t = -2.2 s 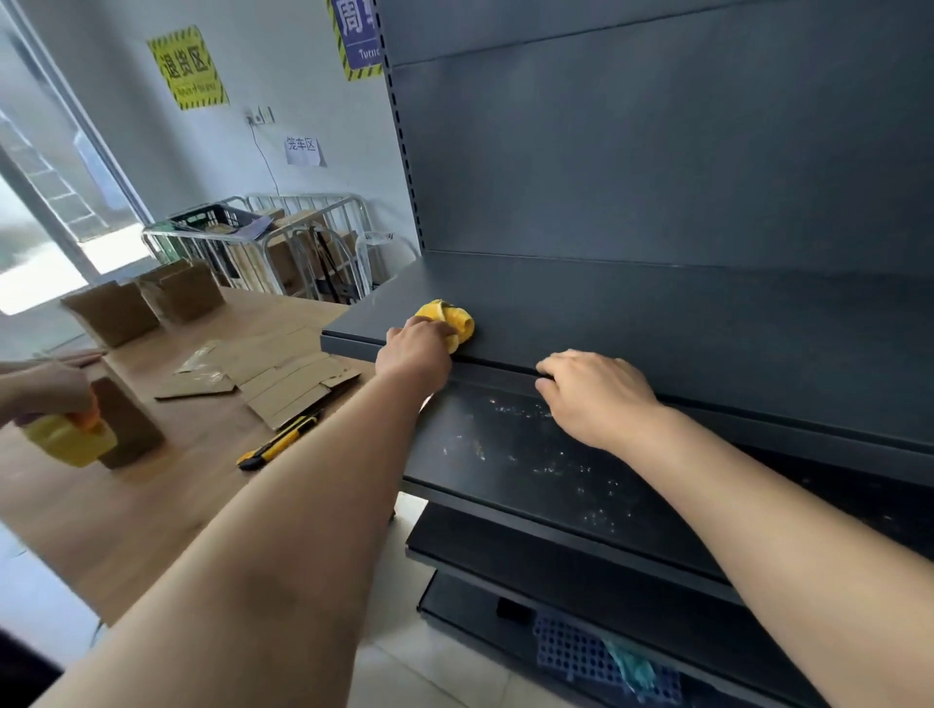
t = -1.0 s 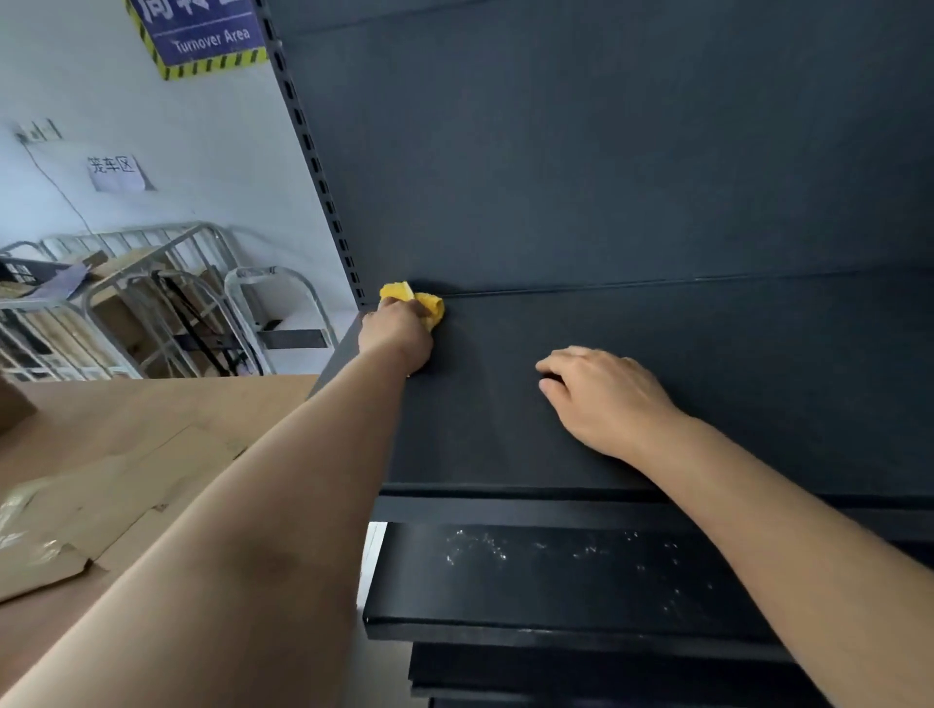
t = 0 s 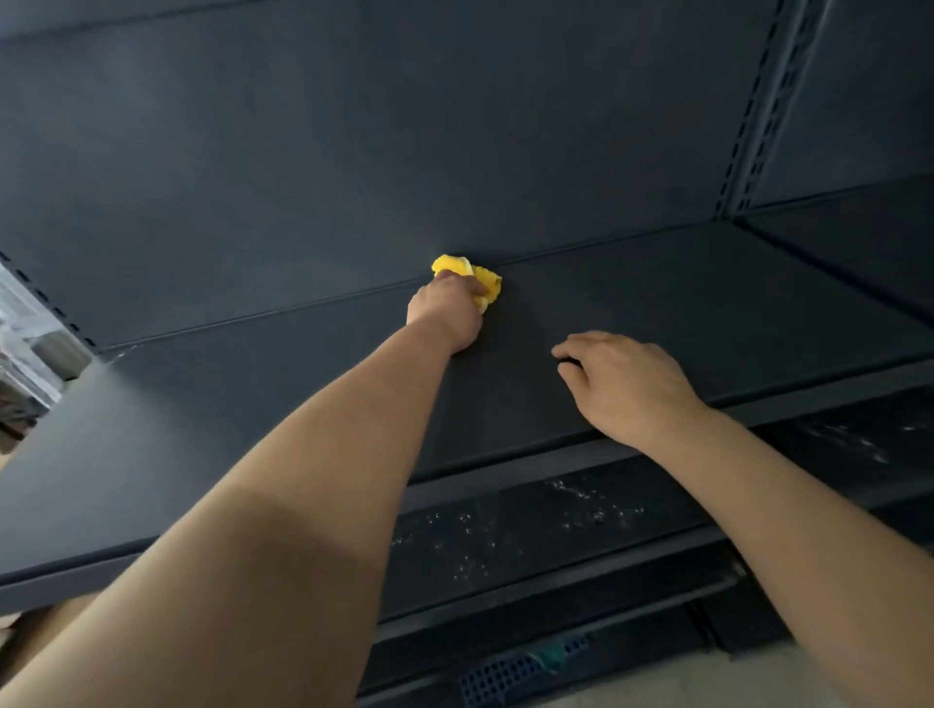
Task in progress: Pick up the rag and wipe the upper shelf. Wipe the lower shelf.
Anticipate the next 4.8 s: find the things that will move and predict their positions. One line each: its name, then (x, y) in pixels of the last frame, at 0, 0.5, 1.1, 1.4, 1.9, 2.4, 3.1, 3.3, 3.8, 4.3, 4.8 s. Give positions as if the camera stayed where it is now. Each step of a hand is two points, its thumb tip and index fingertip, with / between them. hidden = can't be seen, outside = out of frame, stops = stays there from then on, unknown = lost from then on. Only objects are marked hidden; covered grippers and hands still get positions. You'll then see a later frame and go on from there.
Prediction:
yellow rag: (468, 277) (579, 308) (567, 450) (518, 637) (494, 686) (419, 583) (397, 539) (395, 538) (282, 557) (231, 546) (276, 499)
left hand: (460, 312)/(484, 282) (551, 338)/(589, 310) (526, 501)/(578, 468) (519, 650)/(504, 595) (492, 666)/(488, 659) (390, 575)/(397, 595) (399, 568)/(390, 524) (390, 585)/(399, 531) (268, 621)/(278, 557) (231, 594)/(227, 544) (279, 537)/(283, 493)
right hand: (564, 357)/(551, 342) (656, 372)/(632, 357) (584, 523)/(572, 502) (553, 647)/(553, 645) (508, 674)/(520, 631) (445, 573)/(439, 549) (434, 558)/(426, 542) (434, 574)/(427, 557) (382, 591)/(369, 568) (358, 595)/(358, 572) (364, 589)/(358, 559)

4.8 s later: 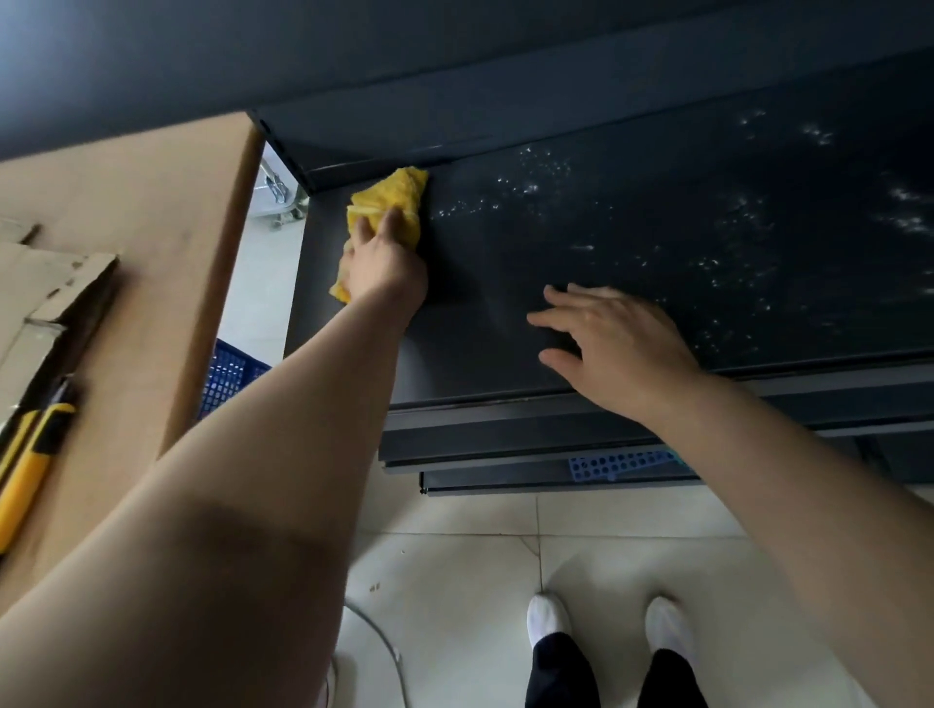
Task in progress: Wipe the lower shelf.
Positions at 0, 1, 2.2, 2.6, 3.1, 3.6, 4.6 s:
yellow rag: (387, 212) (371, 232) (612, 158) (674, 228) (780, 299) (803, 307) (685, 257)
left hand: (395, 265)/(394, 207) (380, 287)/(370, 236) (599, 205)/(618, 147) (655, 278)/(678, 221) (748, 323)/(746, 292) (768, 250)/(768, 259) (735, 291)/(688, 230)
right hand: (537, 345)/(524, 304) (565, 312)/(541, 289) (773, 294)/(730, 257) (829, 357)/(787, 301) (907, 335)/(846, 275) (838, 301)/(863, 309) outside

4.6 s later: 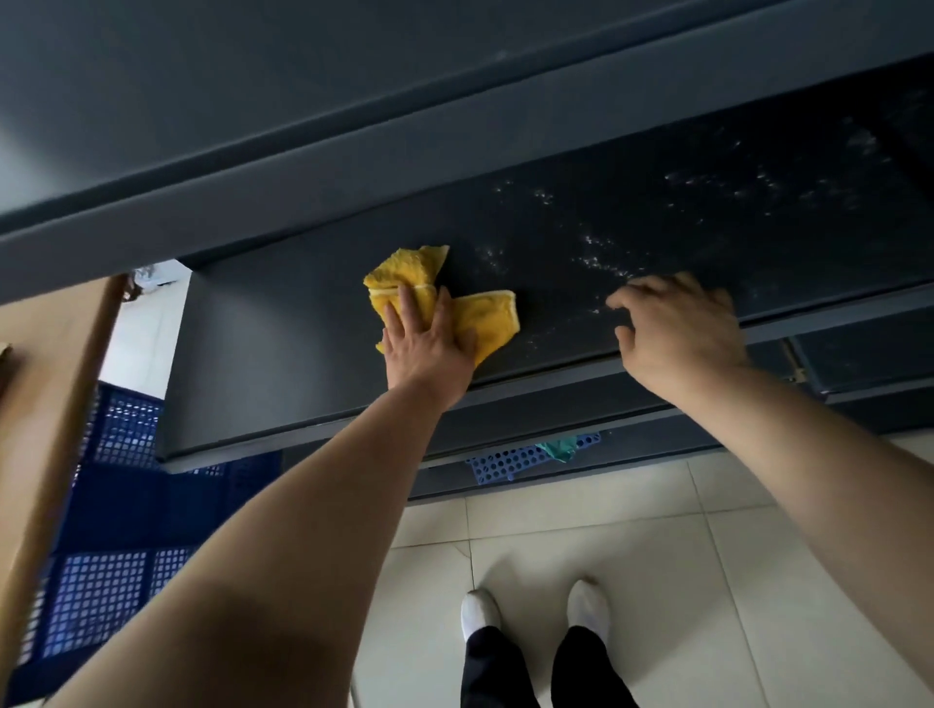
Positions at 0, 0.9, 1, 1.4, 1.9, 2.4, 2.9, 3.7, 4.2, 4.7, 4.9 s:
yellow rag: (436, 302) (533, 284) (501, 280) (479, 242) (619, 203) (681, 209) (608, 273) (762, 269) (738, 274) (578, 306) (587, 299)
left hand: (471, 324)/(441, 281) (418, 334)/(416, 284) (394, 337)/(396, 282) (404, 310)/(411, 254) (480, 277)/(481, 233) (482, 281)/(478, 230) (474, 312)/(472, 265) (591, 319)/(589, 262) (510, 330)/(502, 299) (460, 372)/(464, 323) (471, 356)/(478, 318)
right hand: (620, 323)/(612, 291) (487, 329)/(492, 258) (458, 322)/(453, 262) (440, 259)/(439, 224) (570, 209)/(569, 170) (643, 223)/(639, 186) (562, 300)/(552, 260) (727, 300)/(710, 250) (715, 316)/(682, 254) (558, 354)/(521, 306) (573, 338)/(541, 293)

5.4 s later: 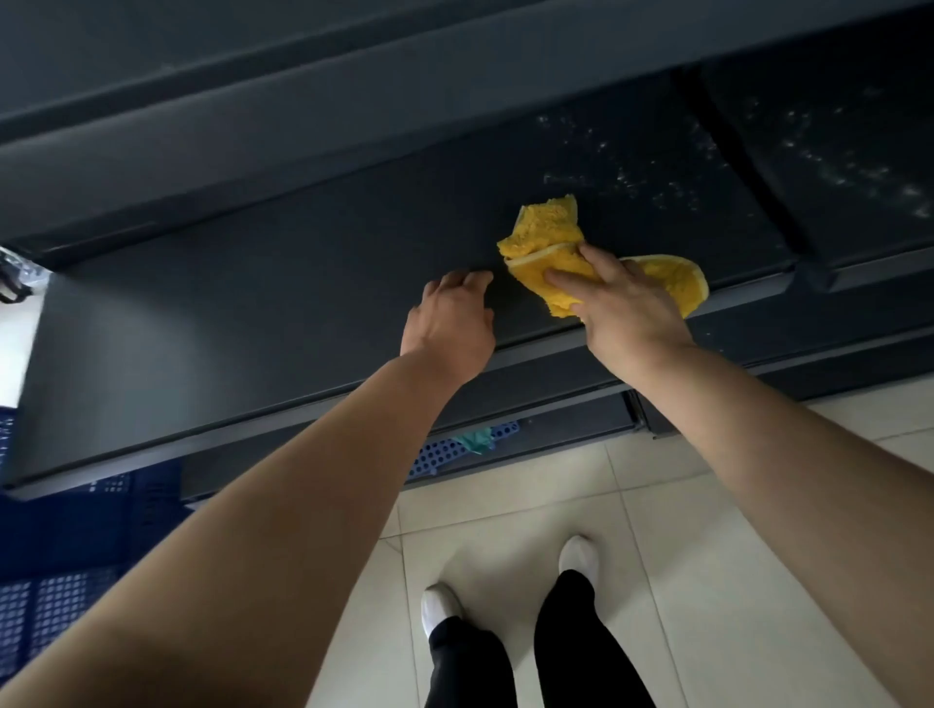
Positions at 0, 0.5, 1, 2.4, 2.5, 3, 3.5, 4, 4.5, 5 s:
yellow rag: (584, 264) (657, 226) (545, 236) (525, 242) (530, 226) (588, 180) (651, 154) (726, 189) (703, 244) (503, 236)
left hand: (484, 302)/(483, 260) (496, 283)/(502, 250) (467, 267)/(467, 239) (607, 231)/(502, 205) (607, 213)/(513, 187) (604, 147)/(561, 116) (672, 146)/(664, 106) (747, 184)/(747, 145) (707, 241)/(708, 195) (500, 240)/(488, 194)
right hand: (581, 303)/(551, 264) (672, 258)/(629, 217) (541, 242)/(515, 225) (726, 234)/(721, 211) (737, 229)/(720, 207) (725, 201)/(703, 191) (816, 210)/(787, 202) (839, 233)/(813, 217) (815, 243)/(787, 231) (672, 250)/(653, 216)

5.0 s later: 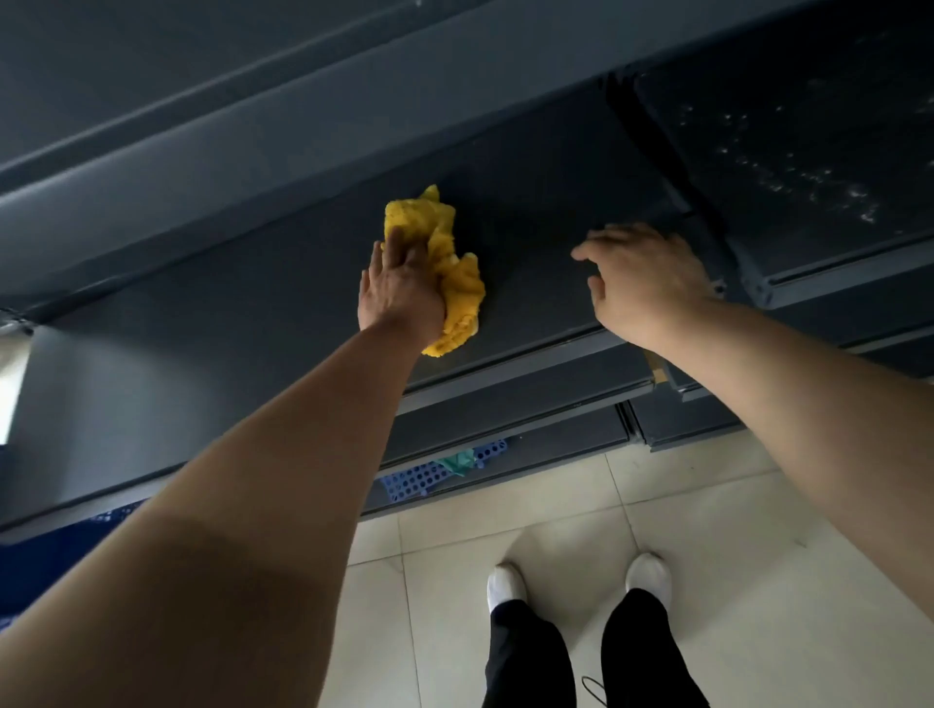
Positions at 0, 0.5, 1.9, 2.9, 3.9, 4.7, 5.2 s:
yellow rag: (433, 269) (458, 215) (453, 327) (741, 252) (726, 193) (732, 184) (700, 132)
left hand: (429, 274)/(416, 228) (447, 196)/(419, 173) (454, 333)/(438, 297) (790, 224)/(750, 224) (739, 190)/(718, 144) (782, 144)/(711, 122) (729, 94)/(688, 66)
right hand: (595, 275)/(575, 240) (590, 239)/(572, 227) (713, 325)/(677, 302) outside outside/(908, 142) outside/(926, 144) outside

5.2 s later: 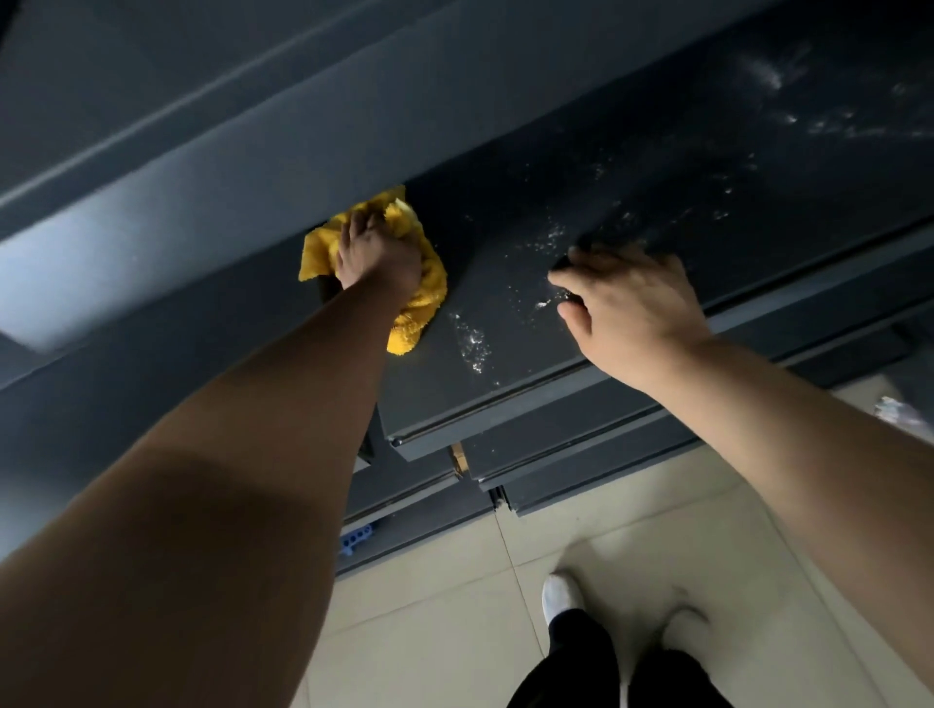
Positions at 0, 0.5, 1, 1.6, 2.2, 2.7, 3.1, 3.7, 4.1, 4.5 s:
yellow rag: (390, 263) (460, 222) (572, 175) (542, 243) (427, 326) (585, 292) (661, 264) (379, 442) (508, 329) (546, 307)
left hand: (395, 232)/(365, 204) (488, 179)/(456, 162) (602, 145)/(572, 114) (549, 236)/(536, 185) (448, 316)/(416, 278) (597, 292)/(576, 236) (638, 225)/(624, 187) (370, 431)/(326, 421) (534, 342)/(505, 271) (614, 243)/(539, 246)
right hand: (565, 297)/(556, 271) (687, 243)/(660, 221) (726, 237)/(690, 213) (735, 268)/(680, 236) (700, 296)/(639, 271) (755, 274)/(692, 227) (841, 276)/(768, 235) (658, 375)/(606, 345) (746, 334)/(692, 293) (884, 263)/(820, 223)

